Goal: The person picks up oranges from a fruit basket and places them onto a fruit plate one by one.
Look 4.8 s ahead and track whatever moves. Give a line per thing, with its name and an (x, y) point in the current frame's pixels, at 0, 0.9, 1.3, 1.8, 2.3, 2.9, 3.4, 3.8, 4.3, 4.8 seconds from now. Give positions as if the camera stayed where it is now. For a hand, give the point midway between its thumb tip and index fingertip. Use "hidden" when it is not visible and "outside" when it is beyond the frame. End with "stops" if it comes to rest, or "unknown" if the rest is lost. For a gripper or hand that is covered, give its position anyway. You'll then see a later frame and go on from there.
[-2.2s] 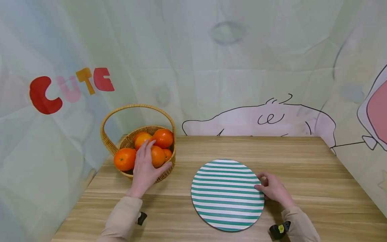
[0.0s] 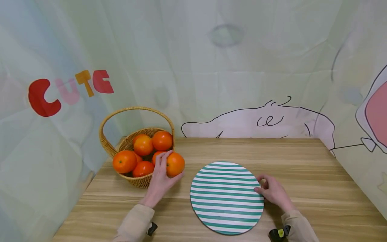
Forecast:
small orange: (175, 165) (194, 174) (199, 176) (204, 175) (207, 174) (210, 171) stops
left hand: (171, 161) (190, 170) (196, 173) (201, 172) (204, 171) (207, 168) (207, 168) (205, 167) (201, 164) (185, 156)

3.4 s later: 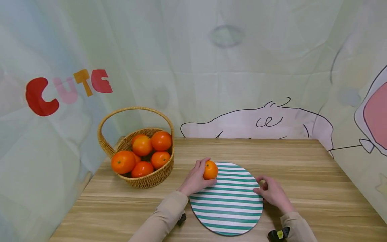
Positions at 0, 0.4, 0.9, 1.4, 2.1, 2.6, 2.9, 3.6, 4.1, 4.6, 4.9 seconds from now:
left hand: (206, 168) (205, 167) (200, 165) (185, 156) (160, 144) (159, 139) stops

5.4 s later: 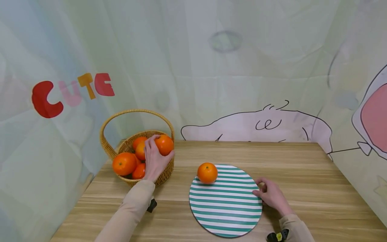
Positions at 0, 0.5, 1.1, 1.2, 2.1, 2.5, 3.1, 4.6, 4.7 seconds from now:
reddish orange: (164, 145) (173, 152) (186, 171) (190, 177) (197, 188) stops
left hand: (160, 143) (168, 151) (182, 170) (185, 176) (193, 189) (194, 189) stops

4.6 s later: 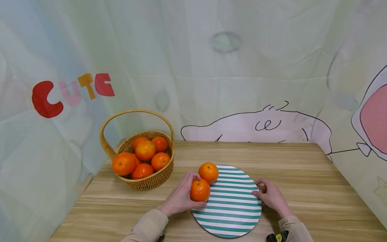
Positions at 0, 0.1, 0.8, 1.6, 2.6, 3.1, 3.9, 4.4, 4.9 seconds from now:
large orange: (124, 164) (124, 164) (124, 164) (124, 164) (124, 164) (125, 163) (125, 163) (128, 164) (139, 163)
left hand: (197, 190) (196, 189) (196, 188) (188, 174) (123, 155) (121, 156) (121, 158) (125, 158) (135, 158)

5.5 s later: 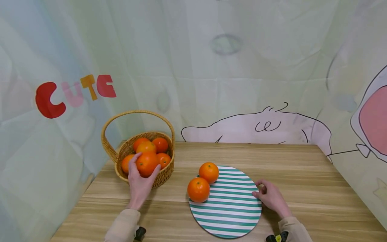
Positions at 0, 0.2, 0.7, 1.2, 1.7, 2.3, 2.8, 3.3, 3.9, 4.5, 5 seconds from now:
large orange: (147, 164) (150, 164) (152, 165) (155, 167) (158, 168) (161, 170) (163, 171) (163, 171) (163, 171) (175, 174) (193, 177)
left hand: (145, 159) (147, 160) (151, 161) (153, 162) (156, 163) (158, 164) (160, 166) (160, 166) (161, 167) (173, 170) (190, 173)

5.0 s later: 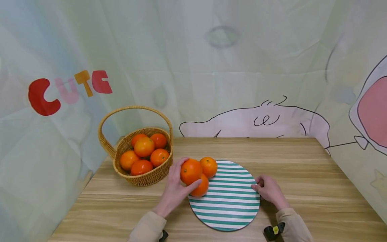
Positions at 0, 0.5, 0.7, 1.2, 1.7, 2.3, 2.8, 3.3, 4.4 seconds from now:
large orange: (191, 172) (203, 173) (209, 174) (218, 177) (220, 180) (221, 183) stops
left hand: (188, 168) (201, 169) (206, 171) (215, 176) (217, 179) (218, 182) (217, 183) stops

